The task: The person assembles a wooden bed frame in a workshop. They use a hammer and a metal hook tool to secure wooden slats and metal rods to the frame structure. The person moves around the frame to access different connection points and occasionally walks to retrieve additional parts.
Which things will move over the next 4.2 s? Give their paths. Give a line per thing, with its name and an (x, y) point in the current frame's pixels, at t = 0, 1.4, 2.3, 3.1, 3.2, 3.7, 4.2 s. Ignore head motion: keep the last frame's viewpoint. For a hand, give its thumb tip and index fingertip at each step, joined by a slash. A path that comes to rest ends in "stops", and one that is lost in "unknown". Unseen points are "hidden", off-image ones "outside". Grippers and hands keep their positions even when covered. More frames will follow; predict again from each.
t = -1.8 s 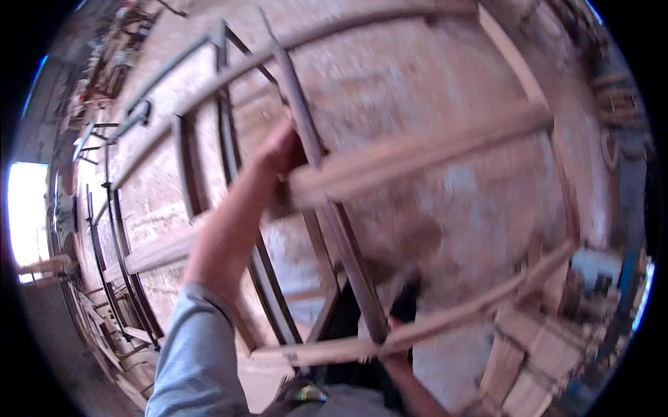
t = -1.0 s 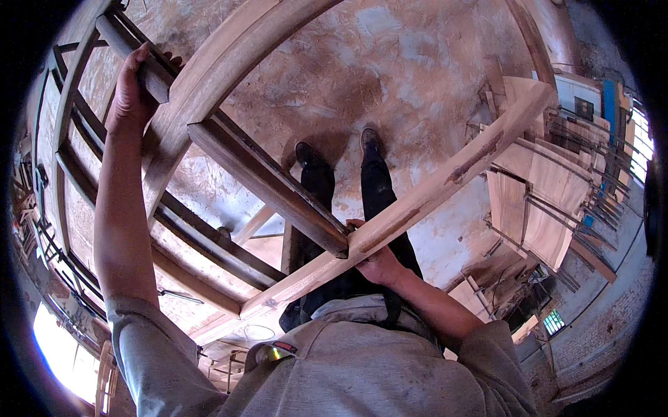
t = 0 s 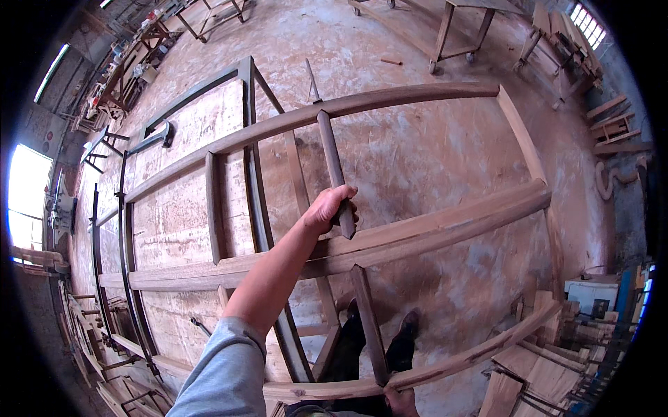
long metal bar clamp: (350, 255) (347, 254) (343, 273) (322, 252) (324, 248) (327, 264) (330, 267)
short rounded wooden slat: (336, 175) (339, 177) (325, 164) (333, 174) stops
left hand: (352, 190)/(353, 200) (352, 189)/(351, 197) (334, 166)/(333, 168) (341, 179)/(340, 184) (346, 180)/(344, 187) (349, 184)/(345, 192) (347, 183)/(345, 195)
right hand: (382, 389)/(388, 381) (378, 398)/(386, 386) (383, 411)/(375, 408) (382, 410)/(386, 400) (380, 412)/(382, 402) (384, 411)/(386, 406) (380, 407)/(391, 399)

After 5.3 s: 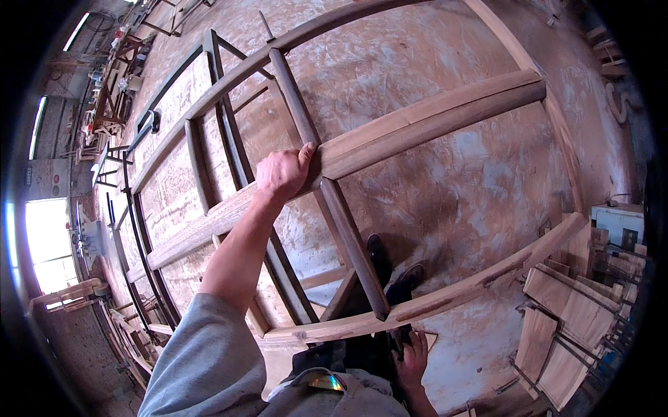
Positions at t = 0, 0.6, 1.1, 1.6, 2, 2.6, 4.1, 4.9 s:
long metal bar clamp: (319, 198) (320, 195) (319, 194) (319, 193) (318, 198) (318, 195) (317, 187) (335, 183)
left hand: (312, 146)/(300, 166) (305, 114)/(304, 132) (318, 113)/(315, 121) (319, 110)/(314, 120) (318, 112)/(315, 122) (319, 109)/(315, 120) (315, 97)/(309, 110) (318, 104)/(316, 115)
right hand: (393, 353)/(404, 347) (390, 352)/(402, 345) (406, 345)/(394, 348) (397, 356)/(404, 344) (415, 336)/(402, 339) (397, 350)/(406, 335) (409, 366)/(414, 350) (413, 339)/(404, 342)

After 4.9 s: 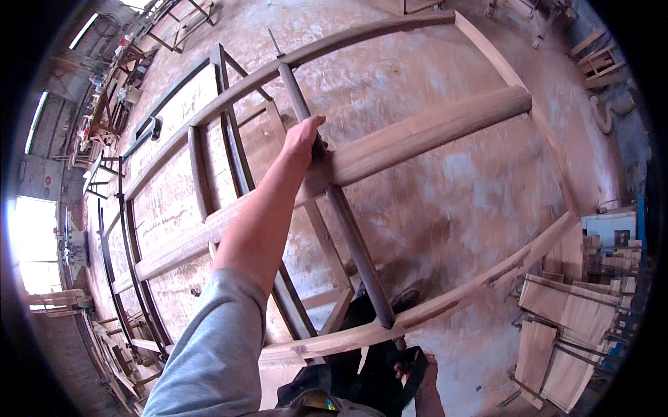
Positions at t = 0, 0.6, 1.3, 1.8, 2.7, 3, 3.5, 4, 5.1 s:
long metal bar clamp: (333, 200) (334, 195) (341, 199) (327, 215) (326, 211) (329, 211) (340, 202) (335, 200) (326, 178)
short rounded wooden slat: (301, 108) (301, 106) (308, 105) (306, 110) (302, 119) (307, 129) (303, 118) (299, 108) (301, 111)
left hand: (322, 118)/(319, 130) (324, 116)/(321, 128) (323, 113)/(319, 123) (312, 106)/(301, 124) (313, 111)/(307, 127) (309, 110)/(303, 130) (320, 107)/(313, 124) (320, 111)/(309, 133) (213, 312)/(210, 303)
right hand: (415, 354)/(405, 358) (426, 342)/(415, 353) (397, 367)/(408, 351) (415, 348)/(397, 362) (388, 378)/(399, 372) (396, 374)/(403, 371) (429, 343)/(418, 354) (426, 343)/(413, 350) (489, 336)/(479, 344)

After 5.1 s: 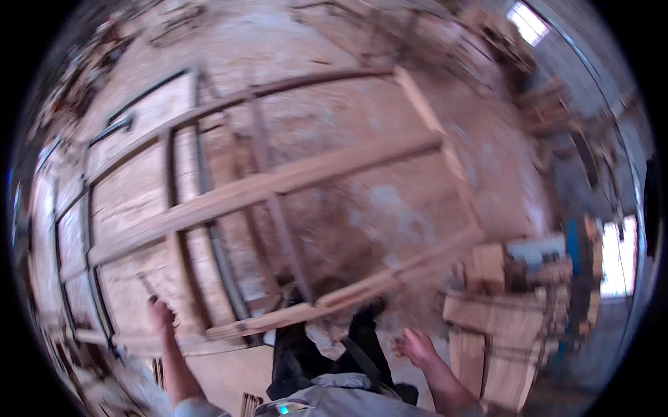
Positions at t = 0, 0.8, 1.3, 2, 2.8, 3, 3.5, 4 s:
metal ring wrench: (149, 291) (312, 243) (439, 179) (477, 108) (422, 32) (402, 12) outside outside
left hand: (159, 304)/(157, 295) (319, 262)/(316, 257) (445, 192)/(438, 190) (466, 140)/(452, 139) (376, 64)/(367, 67) (359, 67)/(351, 72) (280, 45)/(274, 51) (251, 7)/(246, 10)
right hand: (405, 328)/(397, 335) (497, 241)/(492, 245) (480, 196)/(476, 202) (475, 103)/(474, 110) (419, 31)/(421, 35) (397, 12)/(401, 15) outside outside

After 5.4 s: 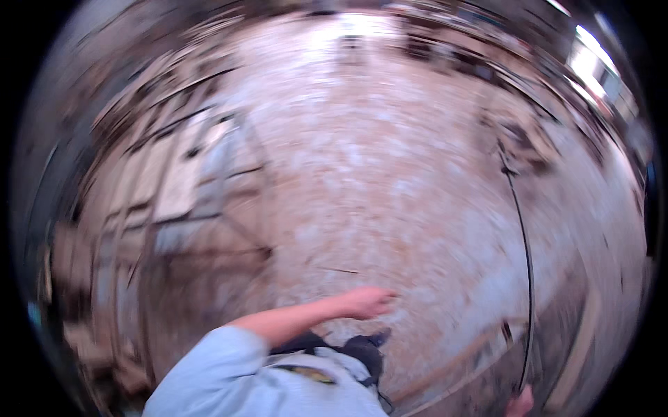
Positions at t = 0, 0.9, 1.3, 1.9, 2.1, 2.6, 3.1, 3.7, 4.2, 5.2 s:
metal ring wrench: hidden (222, 231) (207, 197) (153, 200) (151, 198) (161, 197) (160, 195) (176, 188) (160, 214) (155, 225)
long metal bar clamp: (527, 261) (148, 244) (132, 220) (119, 211) (120, 211) (123, 211) (131, 207) (131, 204) (128, 198) (126, 199)
left hand: (383, 309)/(388, 293) (155, 239)/(158, 239) (135, 216)/(136, 217) (120, 210)/(122, 211) (121, 210)/(123, 211) (126, 209)/(128, 210) (133, 208)/(136, 213) (145, 204)/(147, 201) (143, 200)/(144, 194) (144, 223)/(147, 219)
right hand: (513, 386)/(517, 386) (215, 230)/(216, 226) (204, 200)/(206, 201) (149, 207)/(155, 206) (148, 206)/(152, 206) (156, 205)/(164, 203) (155, 201)/(164, 199) (173, 194)/(179, 192) (159, 206)/(160, 209) (158, 226)/(159, 232)

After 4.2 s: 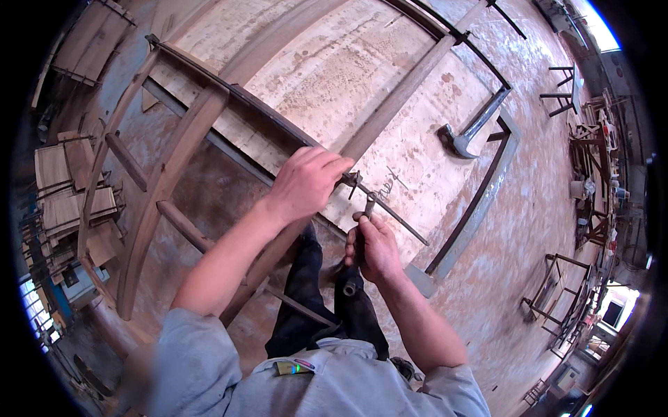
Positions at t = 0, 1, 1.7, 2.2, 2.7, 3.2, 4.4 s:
metal ring wrench: (360, 242) (347, 275) (320, 233) (326, 234) (328, 223) (322, 208) (388, 209)
long metal bar clamp: (287, 127) (279, 123) (277, 122) stops
left hand: (333, 174)/(344, 162) (321, 253)/(327, 239) (349, 174)/(361, 169) (316, 154)/(320, 149) (308, 147)/(312, 146) (308, 148)/(312, 147) (310, 152)/(307, 141)
right hand: (363, 216)/(356, 217) (353, 280)/(348, 291) (329, 228)/(318, 223) (325, 230)/(319, 225) (320, 220)/(316, 217) (315, 199)/(308, 202) (377, 201)/(376, 199)

